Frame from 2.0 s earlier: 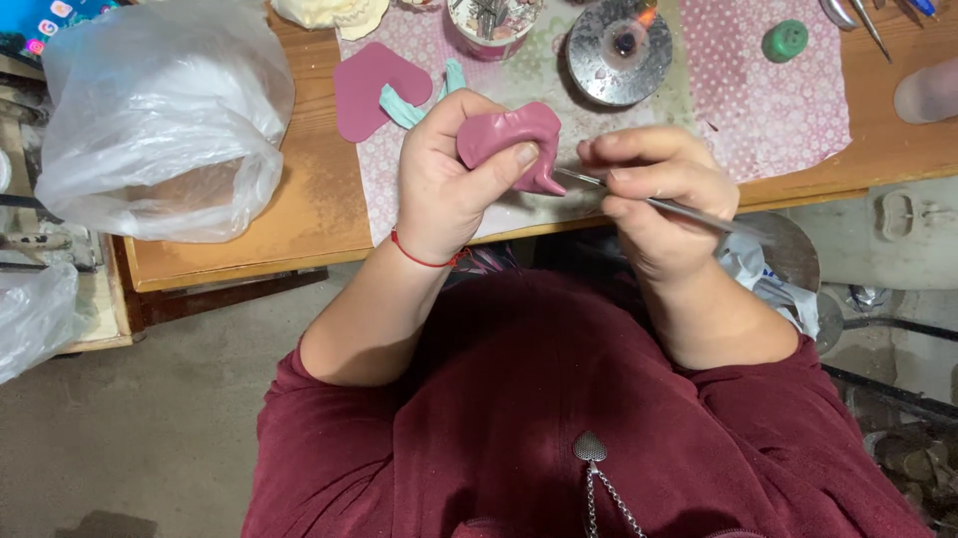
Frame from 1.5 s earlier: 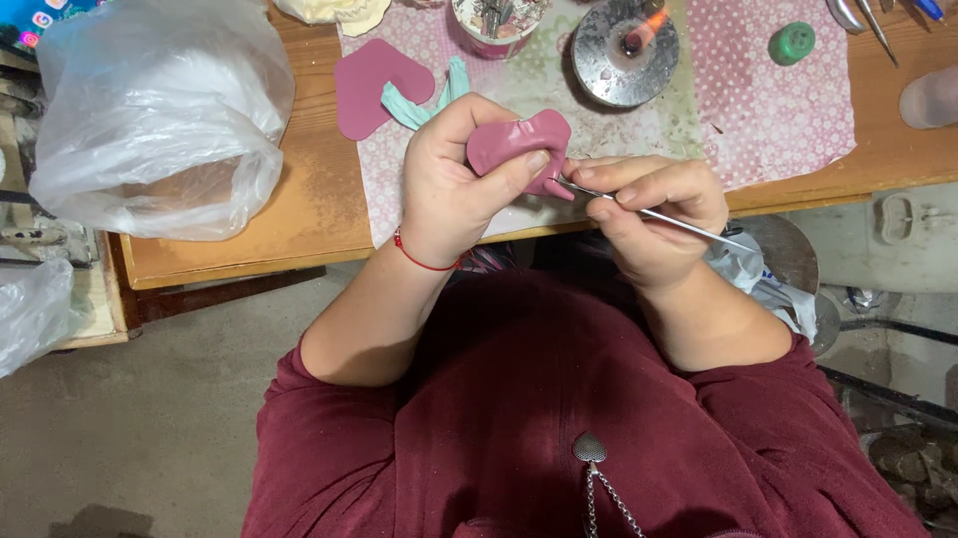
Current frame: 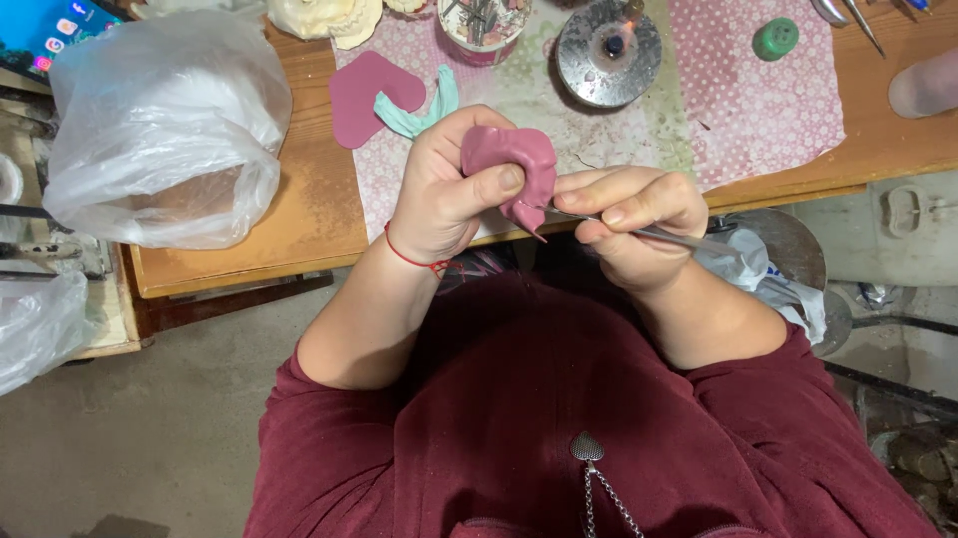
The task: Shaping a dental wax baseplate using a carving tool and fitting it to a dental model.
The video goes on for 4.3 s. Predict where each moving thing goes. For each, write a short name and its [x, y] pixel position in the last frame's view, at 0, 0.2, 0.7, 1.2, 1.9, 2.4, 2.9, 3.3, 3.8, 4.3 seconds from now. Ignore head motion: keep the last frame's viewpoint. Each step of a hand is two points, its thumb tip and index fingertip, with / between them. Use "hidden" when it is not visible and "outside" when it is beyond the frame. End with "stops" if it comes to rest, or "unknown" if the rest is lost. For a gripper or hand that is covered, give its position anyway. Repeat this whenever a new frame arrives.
dental model covered with pink wax: [512, 170] [514, 170] [517, 172] [522, 187] [537, 151] [566, 172] [574, 157] [554, 141] [553, 150] [572, 172]
metal scalpel: [641, 232] [642, 231] [654, 252] [655, 262] [697, 210] [814, 242] outside [691, 219] [683, 208] [951, 120]
translucent alcohol torch bottle: [928, 85] [928, 85] [928, 85] [928, 85] [928, 85] [928, 85] outside [644, 177] [629, 183] outside
left hand: [526, 174]/[519, 149] [531, 178]/[528, 151] [532, 179]/[529, 154] [529, 196]/[536, 161] [555, 180]/[534, 135] [573, 194]/[556, 115] [572, 187]/[547, 99] [570, 182]/[505, 67] [567, 189]/[503, 70] [567, 192]/[564, 116]
right hand: [578, 235]/[612, 226] [583, 235]/[615, 229] [584, 246]/[616, 246] [582, 256]/[615, 256] [662, 188]/[667, 164] [833, 186]/[829, 146] [929, 70]/outside [609, 219]/[691, 194] [585, 209]/[669, 203] [889, 77]/outside

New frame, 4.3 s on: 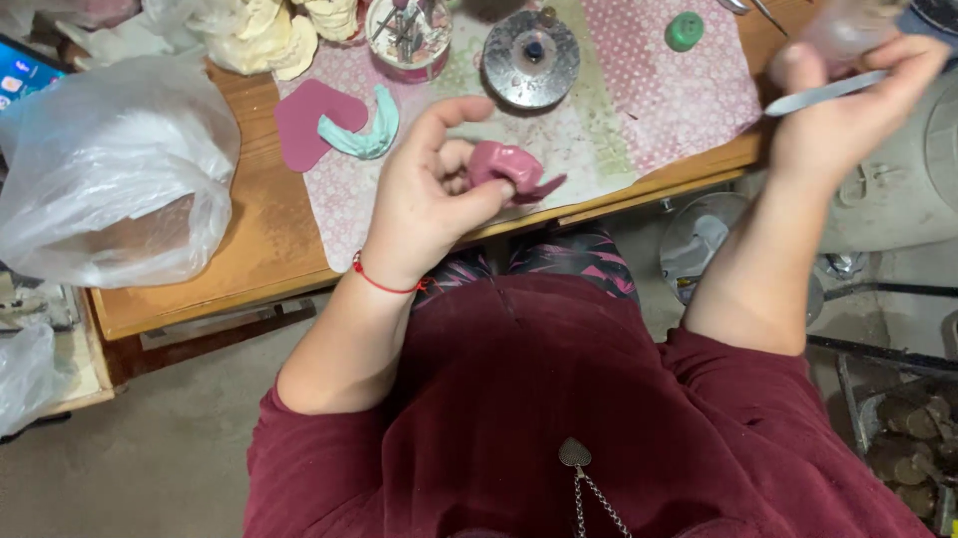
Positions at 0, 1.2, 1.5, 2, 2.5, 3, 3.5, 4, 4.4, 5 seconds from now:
dental model covered with pink wax: [507, 169] [489, 167] [487, 163] [483, 156] [478, 167] [483, 189] [483, 193] stops
metal scalpel: [846, 87] [570, 238] [558, 241] [549, 243] [558, 243] [590, 230] [604, 229] [607, 229] [604, 221] [600, 214]
translucent alcohol torch bottle: [841, 33] [813, 49] stops
left hand: [506, 188]/[492, 117] [508, 172]/[490, 165] [504, 168]/[484, 160] [493, 169]/[481, 163] [492, 174]/[478, 164] [502, 201]/[495, 184] [513, 216]/[506, 193] [513, 216]/[503, 192] [508, 219]/[497, 196] [499, 201]/[490, 178]
right hand: [788, 56]/[866, 69] [535, 213]/[543, 209] [516, 212]/[536, 217] [512, 205]/[528, 211] [512, 207]/[524, 211] [529, 206]/[546, 217] [540, 209]/[563, 217] [542, 214]/[565, 217] [547, 214]/[572, 214] [550, 212]/[582, 208]

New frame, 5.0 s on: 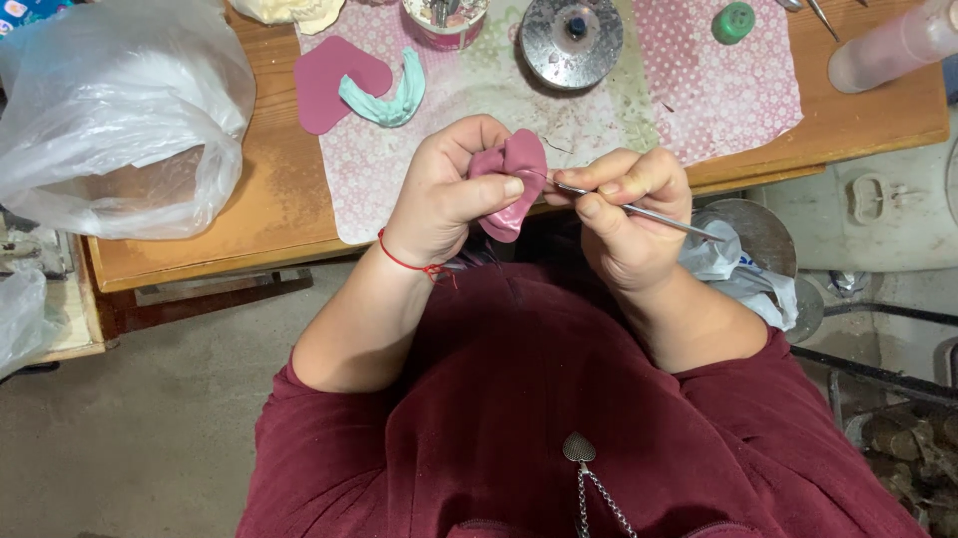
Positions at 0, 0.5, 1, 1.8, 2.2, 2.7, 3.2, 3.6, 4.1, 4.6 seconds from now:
dental model covered with pink wax: [507, 179] [516, 187] [520, 169] [520, 181] [550, 184] [542, 182] [540, 182] [537, 180] [532, 183] [530, 184]
metal scalpel: [632, 209] [642, 207] [652, 198] [914, 240] [905, 263] [682, 275] [633, 274] [633, 270] [632, 263] [634, 257]
small pink wax offcut: hidden hidden [566, 182] [831, 182] hidden hidden hidden hidden hidden hidden
left hand: [526, 186]/[519, 160] [533, 197]/[525, 167] [529, 187]/[527, 158] [534, 185]/[529, 160] [561, 188]/[561, 126] [556, 176]/[546, 109] [555, 178]/[540, 121] [550, 179]/[534, 122] [544, 180]/[526, 132] [538, 182]/[524, 133]
right hand: [580, 202]/[613, 202] [600, 205]/[632, 200] [567, 188]/[621, 182] [837, 189]/[902, 192] [883, 235]/[913, 239] [628, 229]/[646, 210] [577, 224]/[601, 234] stops

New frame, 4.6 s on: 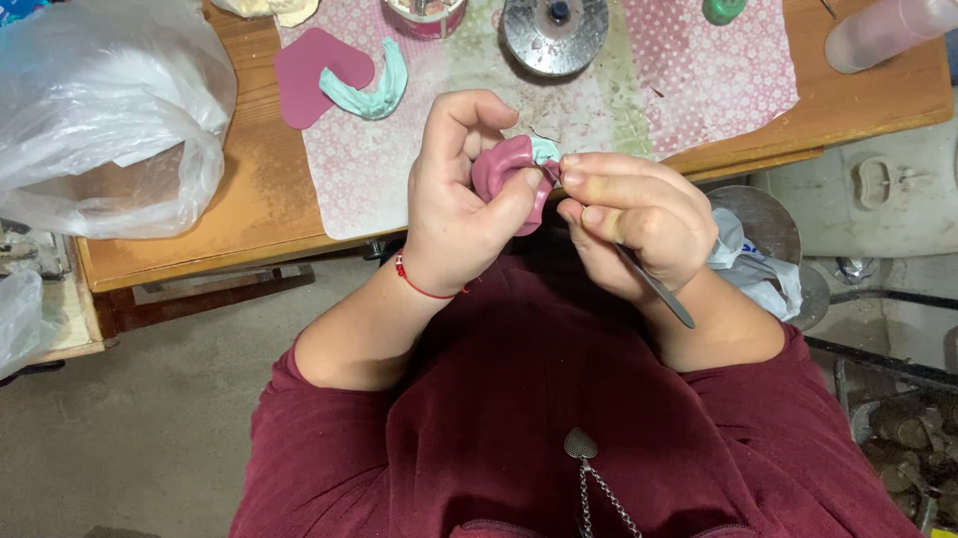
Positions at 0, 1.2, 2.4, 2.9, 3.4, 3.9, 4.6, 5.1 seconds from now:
dental model covered with pink wax: [513, 175] [513, 191] [535, 190] [571, 187] [543, 122] [535, 95] [510, 67] [507, 94]
metal scalpel: [621, 248] [636, 244] [678, 218] [678, 212] [942, 94] [799, 158] [723, 168] [630, 203]
translucent alcohol torch bottle: [889, 30] [889, 30] [889, 30] [889, 30] [893, 35] [779, 87] [690, 109] [565, 157]
left hand: [523, 173]/[505, 122] [528, 190]/[507, 136] [545, 202]/[524, 128] [572, 191]/[556, 145] [538, 135]/[545, 105] [532, 95]/[525, 77] [528, 126]/[498, 42] [500, 122]/[495, 66]
right hand: [561, 207]/[592, 229] [574, 220]/[612, 239] [615, 209]/[637, 176] [590, 222]/[662, 189] [912, 24]/outside [734, 116]/[827, 112] [654, 148]/[733, 129] [536, 206]/[629, 179]

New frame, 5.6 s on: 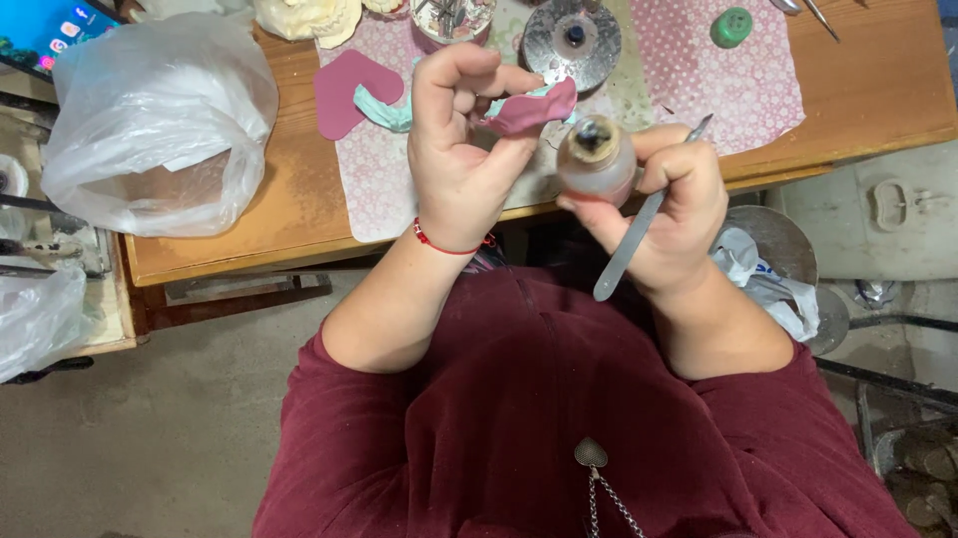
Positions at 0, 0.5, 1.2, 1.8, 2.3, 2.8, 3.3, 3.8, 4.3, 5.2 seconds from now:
dental model covered with pink wax: [530, 109] [535, 112] [546, 132] [548, 143] [547, 146] [547, 149] [540, 136] [540, 134] [549, 146] [519, 124]
metal scalpel: [651, 209] [891, 111] [807, 192] [679, 194] [673, 185] [670, 198] [651, 209] [646, 212] [773, 160] [689, 195]
translucent alcohol torch bottle: [596, 161] [899, 48] [882, 33] [882, 33] [882, 33] [882, 33] [882, 33] [882, 33] [882, 33] [654, 135]
left hand: [535, 128]/[488, 65] [534, 121]/[531, 91] [534, 142]/[552, 111] [535, 148]/[557, 126] [538, 153]/[558, 130] [538, 160]/[554, 138] [547, 149]/[538, 123] [550, 147]/[535, 121] [550, 161]/[550, 137] [525, 125]/[519, 107]
right hand: [565, 198]/[648, 190] [839, 65]/[922, 74] [779, 140]/[757, 122] [601, 180]/[636, 177] [593, 174]/[626, 174] [595, 174]/[632, 178] [596, 179]/[617, 180] [601, 185]/[626, 192] [754, 98]/[734, 81] [629, 180]/[702, 157]

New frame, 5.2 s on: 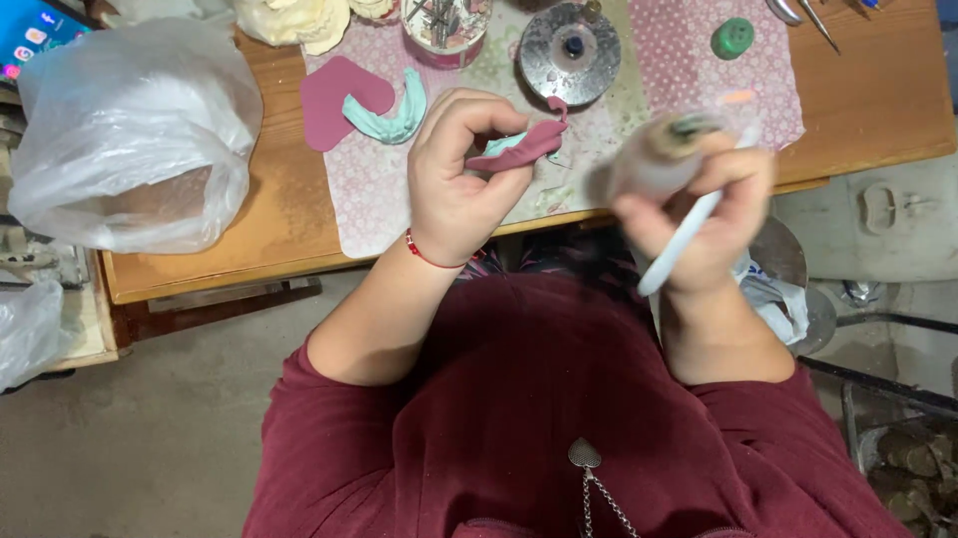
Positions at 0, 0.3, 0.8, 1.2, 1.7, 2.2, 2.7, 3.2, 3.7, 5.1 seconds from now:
dental model covered with pink wax: [518, 145] [522, 140] [528, 137] [525, 137] [517, 134] [527, 135] [533, 153] [534, 159] [526, 163] [536, 169]
metal scalpel: [692, 221] [641, 220] [624, 227] [656, 214] [909, 104] [924, 227] [668, 214] [651, 224] [658, 226] [669, 178]
translucent alcohol torch bottle: [659, 161] [584, 186] [565, 198] [605, 175] [919, 43] [884, 48] stops
left hand: [523, 144]/[519, 129] [520, 145]/[529, 119] [526, 147]/[526, 121] [533, 143]/[523, 121] [538, 145]/[524, 122] [541, 150]/[534, 121] [544, 155]/[544, 138] [552, 160]/[548, 142] [554, 168]/[544, 150] [556, 181]/[544, 155]
right hand: [631, 203]/[706, 183] [562, 226]/[637, 206] [546, 230]/[617, 219] [582, 207]/[654, 202] [859, 69]/[945, 82] outside/[946, 90] [605, 198]/[607, 181] [583, 201]/[612, 203] [581, 196]/[613, 205] [615, 156]/[633, 158]

